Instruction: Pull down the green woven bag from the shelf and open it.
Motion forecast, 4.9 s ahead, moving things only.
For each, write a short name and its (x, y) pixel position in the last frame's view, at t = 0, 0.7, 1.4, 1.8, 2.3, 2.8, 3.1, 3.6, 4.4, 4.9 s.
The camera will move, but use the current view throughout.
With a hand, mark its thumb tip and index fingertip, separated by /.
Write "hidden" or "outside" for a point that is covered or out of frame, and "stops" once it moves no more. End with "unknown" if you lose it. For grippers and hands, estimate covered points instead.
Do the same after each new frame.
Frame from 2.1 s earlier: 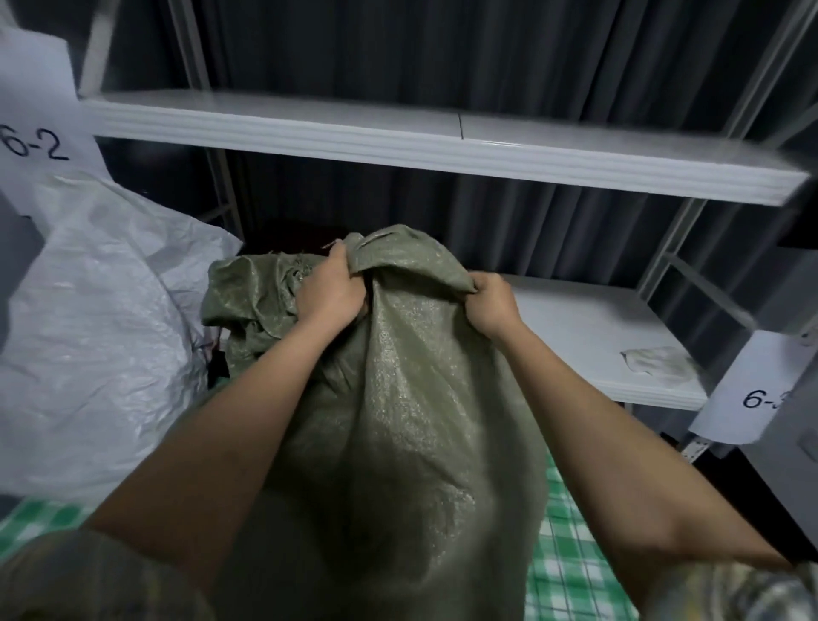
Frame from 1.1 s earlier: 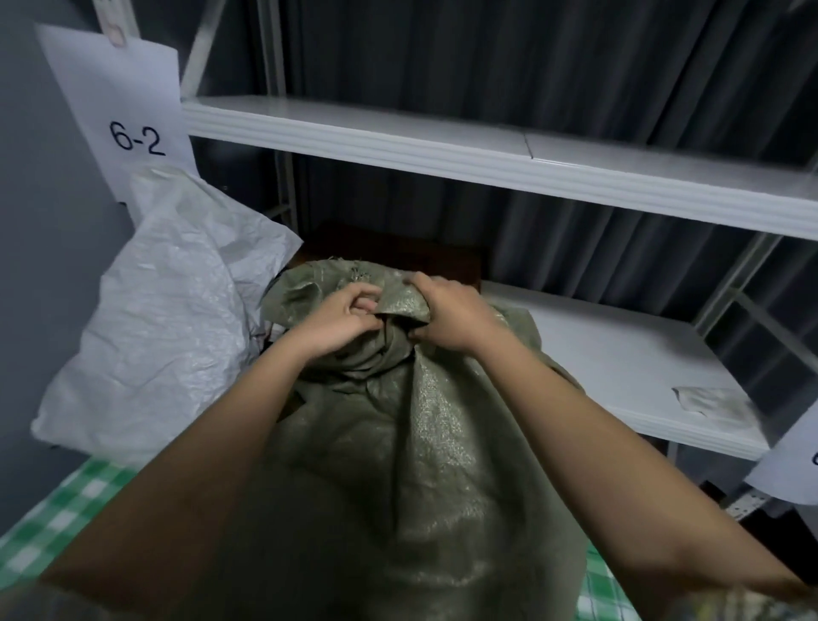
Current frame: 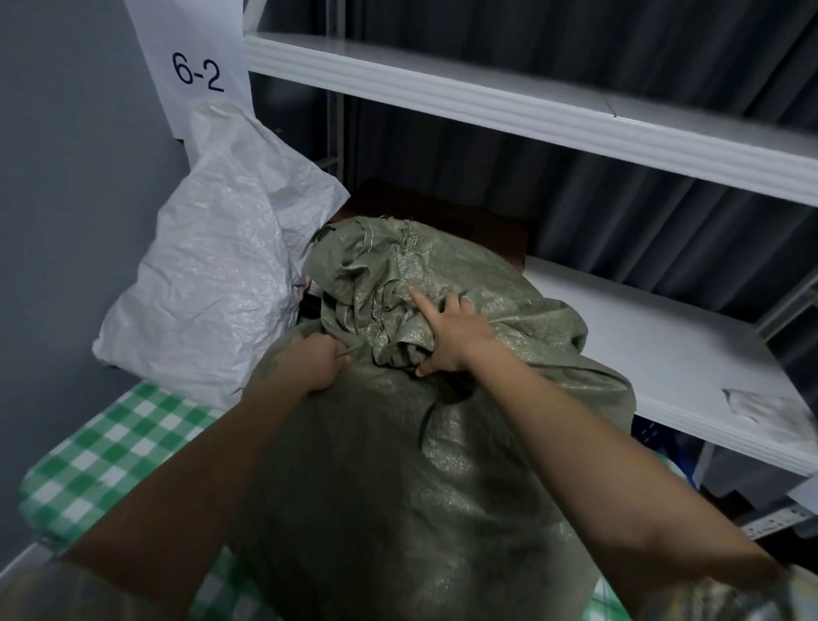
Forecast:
green woven bag: (428, 423) (407, 399) (403, 384) (403, 377) (411, 377) (412, 382) (412, 378) (432, 339) stops
left hand: (349, 352)/(341, 366) (342, 292)/(351, 285) (356, 265)/(364, 261) (373, 233)/(386, 240) (389, 275)/(385, 266) (360, 367)/(344, 329) (375, 354)/(358, 322) (442, 209)/(448, 232) (398, 223)/(406, 220) (420, 234)/(422, 223)
right hand: (415, 373)/(412, 282) (427, 322)/(442, 311) (422, 304)/(450, 276) (440, 344)/(465, 281) (440, 342)/(443, 301) (438, 332)/(445, 317) (437, 318)/(442, 288) (444, 239)/(448, 227) (502, 298)/(502, 293) (528, 266)/(521, 261)

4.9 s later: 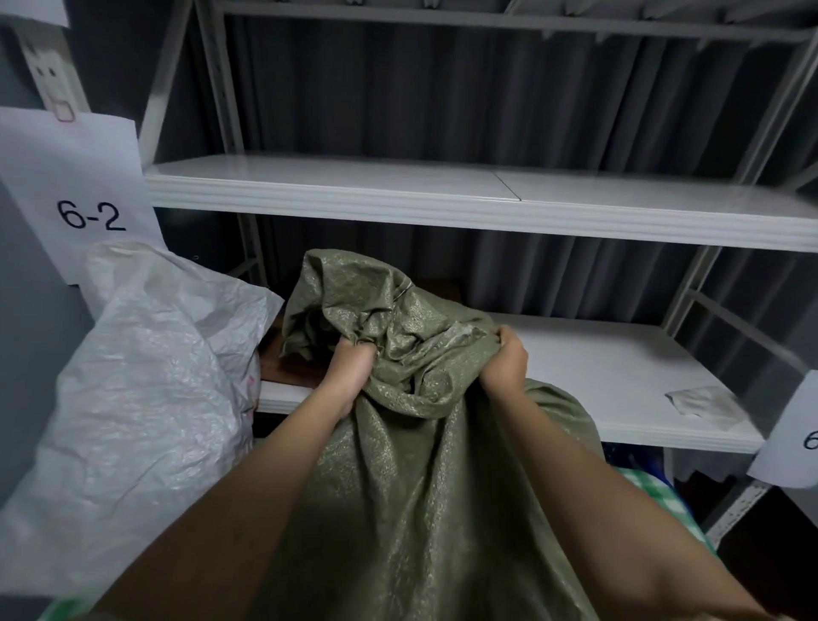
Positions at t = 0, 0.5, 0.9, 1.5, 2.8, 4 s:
green woven bag: (415, 442) (415, 454) (422, 455) (427, 456) (438, 451) (416, 432)
left hand: (382, 342)/(378, 326) (423, 389)/(425, 366) (396, 375)/(387, 372) (419, 365)/(371, 333) (406, 333)/(376, 308) (397, 303)/(366, 276)
right hand: (489, 345)/(481, 342) (446, 330)/(433, 335) (423, 363)/(420, 348) (424, 390)/(450, 332) (512, 352)/(505, 336) (482, 318)/(481, 308)

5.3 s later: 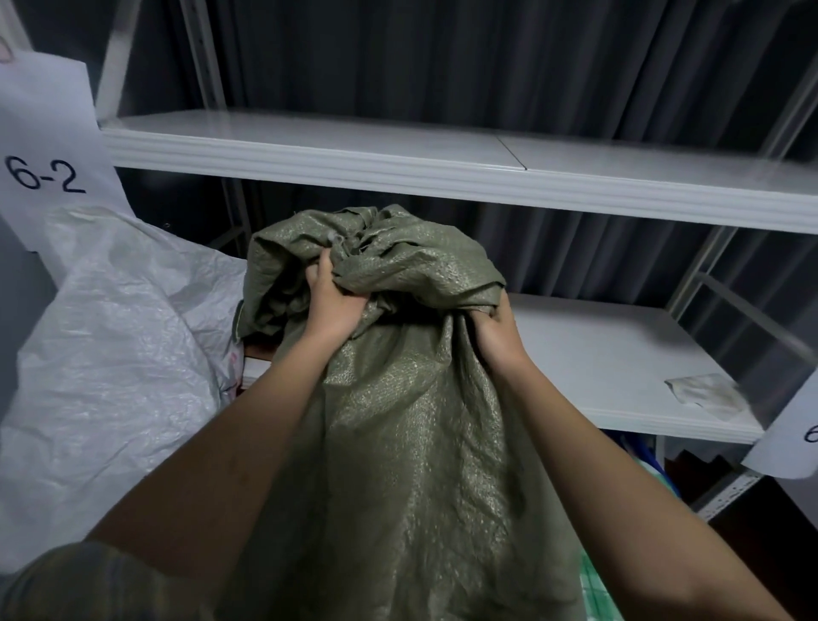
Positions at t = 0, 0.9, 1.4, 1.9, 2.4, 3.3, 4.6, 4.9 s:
green woven bag: (403, 410) (388, 443) (384, 438) (377, 435) (390, 440) (413, 424) (410, 370) (412, 366)
left hand: (376, 276)/(337, 239) (396, 334)/(337, 321) (365, 358)/(338, 326) (341, 358)/(335, 340) (358, 362)/(342, 255) (420, 330)/(423, 302) (376, 295)/(371, 250) (381, 279)/(372, 246)
right hand: (462, 301)/(473, 275) (402, 412)/(397, 389) (397, 354)/(412, 257) (387, 355)/(383, 338) (393, 313)/(378, 300) (433, 385)/(445, 291) (437, 257)/(439, 243) (440, 244)/(443, 229)

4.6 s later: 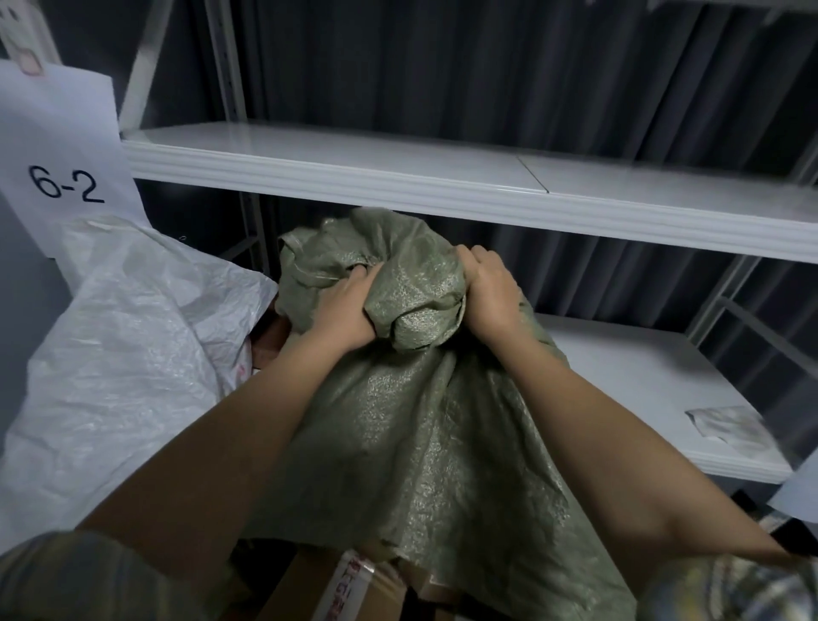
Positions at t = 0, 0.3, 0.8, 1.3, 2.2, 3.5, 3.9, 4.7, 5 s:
green woven bag: (422, 397) (423, 394) (427, 384) (426, 393) (424, 425) (419, 435) (429, 446) (398, 424) (394, 419)
left hand: (389, 317)/(386, 270) (395, 302)/(387, 267) (391, 285)/(381, 251) (388, 302)/(374, 250) (335, 325)/(358, 302) (432, 409)/(448, 315) (449, 397)/(449, 344) (413, 410)/(424, 394) (350, 420)/(401, 318)
right hand: (453, 280)/(456, 265) (458, 268)/(460, 252) (463, 250)/(466, 236) (464, 259)/(465, 250) (459, 384)/(494, 284) (457, 336)/(457, 327) (472, 372)/(456, 336) (469, 402)/(453, 363) (472, 405)/(443, 378)

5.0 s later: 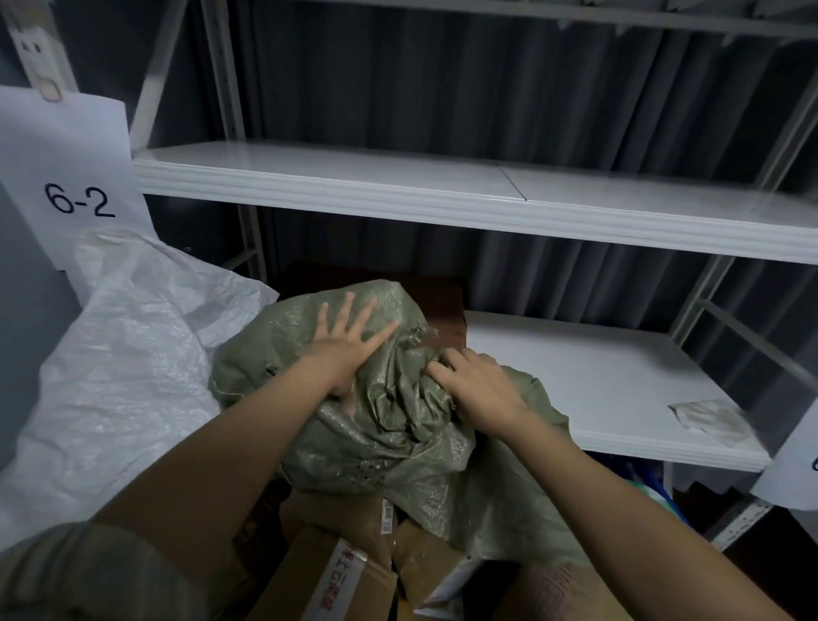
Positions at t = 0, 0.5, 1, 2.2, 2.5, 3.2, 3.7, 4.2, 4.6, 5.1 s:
green woven bag: (390, 410) (397, 412) (382, 390) (386, 379) (390, 382) (388, 413) (388, 420) (386, 423) (380, 427) (375, 434)
left hand: (349, 413)/(394, 317) (380, 359)/(388, 346) (358, 331)/(378, 300) (347, 316)/(352, 270) (374, 321)/(382, 256) (441, 377)/(431, 328) (429, 409)/(434, 360) (422, 434)/(432, 380) (409, 448)/(419, 401) (386, 467)/(396, 409)
right hand: (461, 395)/(434, 370) (474, 381)/(450, 350) (469, 337)/(454, 302) (469, 319)/(451, 295) (473, 321)/(458, 295) (467, 376)/(474, 323) (478, 427)/(501, 359) (477, 467)/(500, 394) (444, 522)/(443, 463) outside/(379, 547)

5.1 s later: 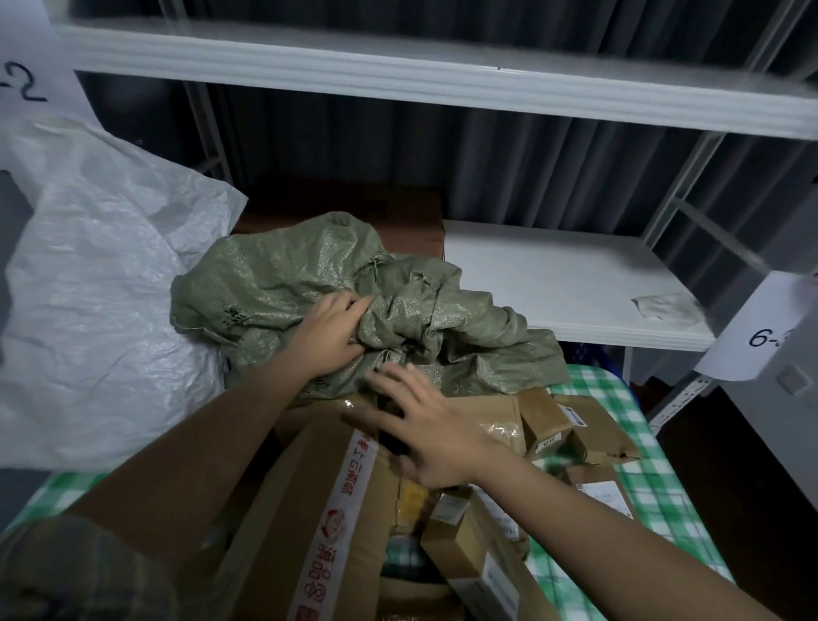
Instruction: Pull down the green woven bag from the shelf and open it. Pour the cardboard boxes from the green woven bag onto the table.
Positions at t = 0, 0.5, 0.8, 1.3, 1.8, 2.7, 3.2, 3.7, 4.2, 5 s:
green woven bag: (351, 314) (350, 317) (348, 313) (352, 308) (343, 298) (365, 311) (375, 313) (374, 315) (393, 316) (420, 314)
large cardboard box with red-printed white tape: (313, 519) (294, 549) (288, 539) (284, 514) (400, 445) (632, 423) (611, 464) (617, 476) (743, 458) (738, 461)
left hand: (363, 342)/(370, 290) (357, 347)/(370, 297) (356, 344)/(369, 296) (351, 340)/(363, 302) (364, 326)/(372, 298) (409, 319)/(410, 288) (423, 332)/(426, 301) (424, 335)/(430, 304) (480, 362)/(473, 315) (494, 367)/(490, 342)
right hand: (404, 455)/(358, 400) (385, 538)/(290, 497) (383, 533)/(290, 488) (399, 519)/(309, 411) (453, 470)/(390, 345) (596, 424)/(655, 374) (544, 444)/(615, 399) (557, 441)/(613, 385) (638, 434)/(715, 382) (649, 446)/(716, 417)

